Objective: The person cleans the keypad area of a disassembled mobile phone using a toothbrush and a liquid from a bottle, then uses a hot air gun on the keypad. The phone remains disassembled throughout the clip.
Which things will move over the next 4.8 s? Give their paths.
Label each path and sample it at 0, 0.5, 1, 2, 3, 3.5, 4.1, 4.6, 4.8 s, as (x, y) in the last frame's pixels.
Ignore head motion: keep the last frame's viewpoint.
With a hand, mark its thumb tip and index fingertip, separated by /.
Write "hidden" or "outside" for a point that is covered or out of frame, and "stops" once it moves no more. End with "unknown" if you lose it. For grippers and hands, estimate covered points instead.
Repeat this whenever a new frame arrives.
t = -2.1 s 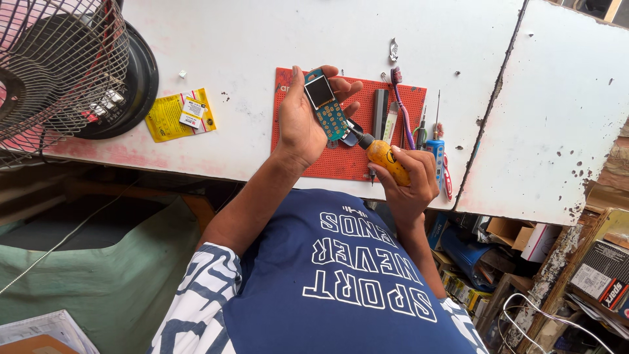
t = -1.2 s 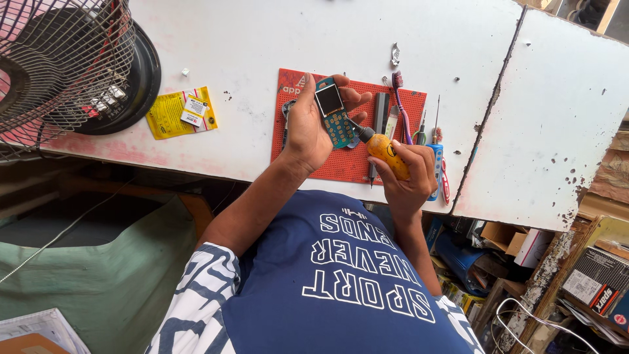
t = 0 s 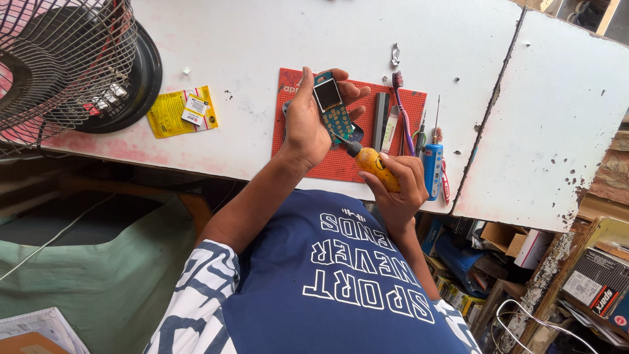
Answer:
orange squeeze bottle with black nozzle: (374, 164) (378, 159) (381, 167) (498, 87) (487, 100) stops
purple toothbrush: (404, 114) (404, 114) (404, 114) (404, 114) (398, 142) (368, 149) (366, 141) (347, 150) (347, 150)
left hand: (302, 71)/(343, 76) (303, 71)/(344, 76) (299, 68)/(342, 72) (292, 66)/(330, 73) (291, 65)/(331, 69) (291, 68)/(332, 74) (298, 74)/(340, 81) (303, 70)/(344, 77) (304, 69)/(344, 77)
right hand: (359, 172)/(383, 157) (364, 165)/(389, 151) (367, 172)/(391, 159) (481, 87)/(502, 87) (406, 159)/(405, 141) (366, 178)/(361, 153) (360, 166)/(359, 144) (360, 163)/(357, 140) (358, 162)/(356, 140)

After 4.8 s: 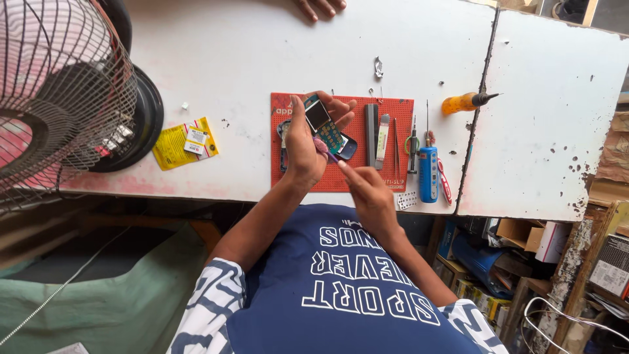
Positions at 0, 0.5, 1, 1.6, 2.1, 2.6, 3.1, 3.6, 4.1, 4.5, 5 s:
purple toothbrush: (342, 164) (358, 145) (343, 164) (350, 159) (352, 163) (354, 155) (339, 170) (356, 153) (354, 156) (375, 158) (359, 169)
right hand: (353, 175)/(347, 155) (354, 171)/(351, 151) (356, 172)/(352, 153) (353, 172)/(351, 152) (351, 174)/(349, 155) (351, 176)/(348, 156) (349, 177)/(346, 158) (352, 174)/(348, 155) (352, 172)/(349, 152) (369, 174)/(369, 155) (361, 181)/(360, 161)

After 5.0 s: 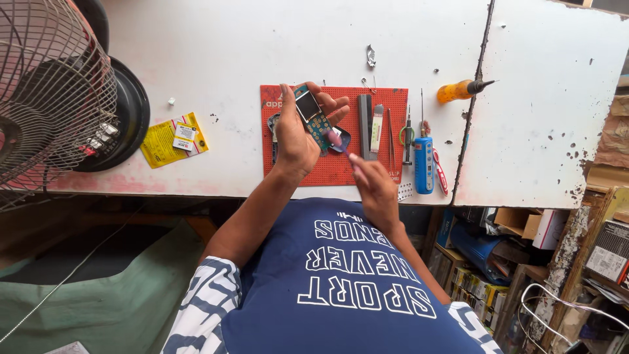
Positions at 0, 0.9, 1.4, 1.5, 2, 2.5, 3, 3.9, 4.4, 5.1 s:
purple toothbrush: (354, 162) (337, 165) (355, 150) (352, 153) (339, 158) (343, 148) (351, 134) (348, 133) (336, 149) (329, 154)
right hand: (356, 174)/(354, 154) (350, 172)/(347, 152) (350, 168)/(348, 147) (353, 164)/(351, 143) (349, 164)/(346, 144) (349, 164)/(346, 143) (348, 162)/(344, 141) (346, 161)/(342, 140) (345, 162)/(340, 141) (341, 162)/(337, 142)

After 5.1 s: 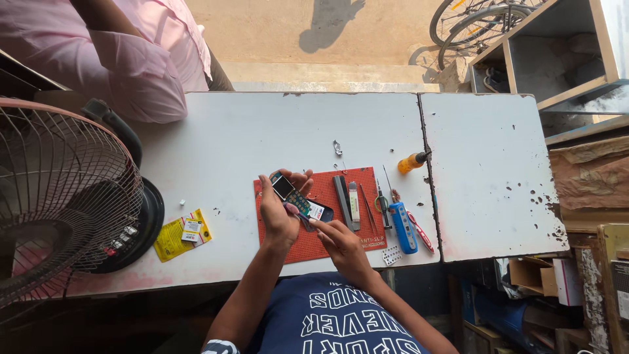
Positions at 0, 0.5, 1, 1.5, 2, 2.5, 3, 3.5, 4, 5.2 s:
green phone circuit board with screen: (291, 195) (290, 196) (283, 190) (282, 193) (282, 189) (279, 190) (281, 188) (289, 183) (288, 191) (289, 193)
purple toothbrush: (313, 223) (317, 219) (321, 204) (316, 214) (312, 224) (318, 223) (330, 208) (319, 217) (322, 215) (321, 207)

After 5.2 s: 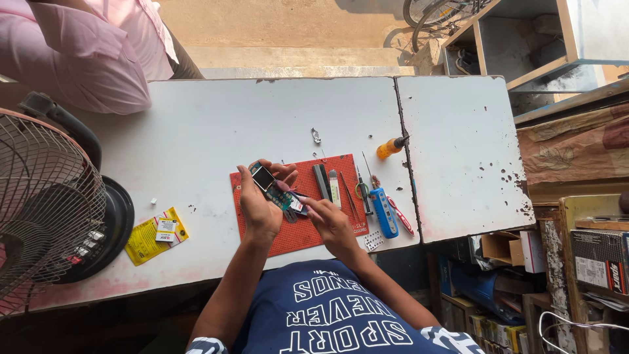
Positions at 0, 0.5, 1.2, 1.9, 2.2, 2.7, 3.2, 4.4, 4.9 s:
green phone circuit board with screen: (271, 187) (273, 189) (274, 187) (274, 188) (272, 189) (270, 188) (271, 195) (300, 233) (309, 245)
purple toothbrush: (305, 201) (300, 212) (305, 209) (308, 211) (310, 220) (327, 198) (341, 183) (343, 177) (343, 177)
left hand: (236, 170)/(269, 167) (239, 170)/(271, 166) (241, 174)/(272, 171) (240, 173)/(270, 169) (238, 173)/(268, 168) (235, 172)/(266, 167) (236, 181)/(264, 173) (306, 248)/(293, 203) (317, 265)/(310, 222)
right hand: (308, 218)/(299, 202) (311, 220)/(303, 203) (313, 219)/(305, 202) (315, 221)/(308, 206) (315, 227)/(309, 211) (332, 213)/(326, 196) (344, 201)/(341, 184) (327, 239)/(322, 228) (322, 245)/(313, 235)

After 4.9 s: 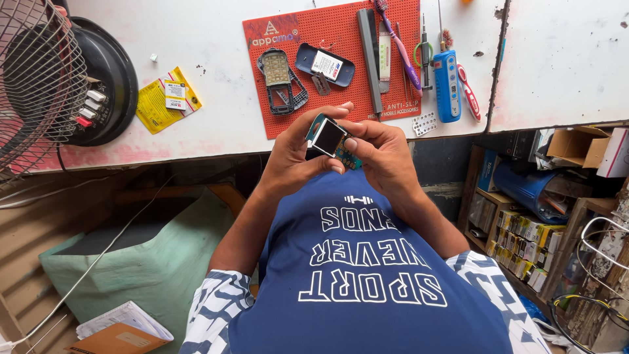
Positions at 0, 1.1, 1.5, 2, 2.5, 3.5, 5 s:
green phone circuit board with screen: (335, 142) (320, 131) (316, 124) (304, 105) (316, 98) (314, 103) (311, 102)
orange squeeze bottle with black nozzle: (466, 1) (466, 1) (466, 1) (462, 26) (353, 187) (331, 198) (343, 196)
left hand: (343, 170)/(340, 111) (325, 157)/(319, 100) (322, 146)/(314, 91) (317, 127)/(294, 81) (329, 118)/(305, 72) (326, 123)/(303, 77) (324, 122)/(302, 78)
right hand: (351, 141)/(341, 128) (340, 168)/(362, 154) (462, 28)/outside (452, 26)/(480, 3) (390, 143)/(415, 120) (381, 152)/(401, 129) (394, 139)/(423, 116)

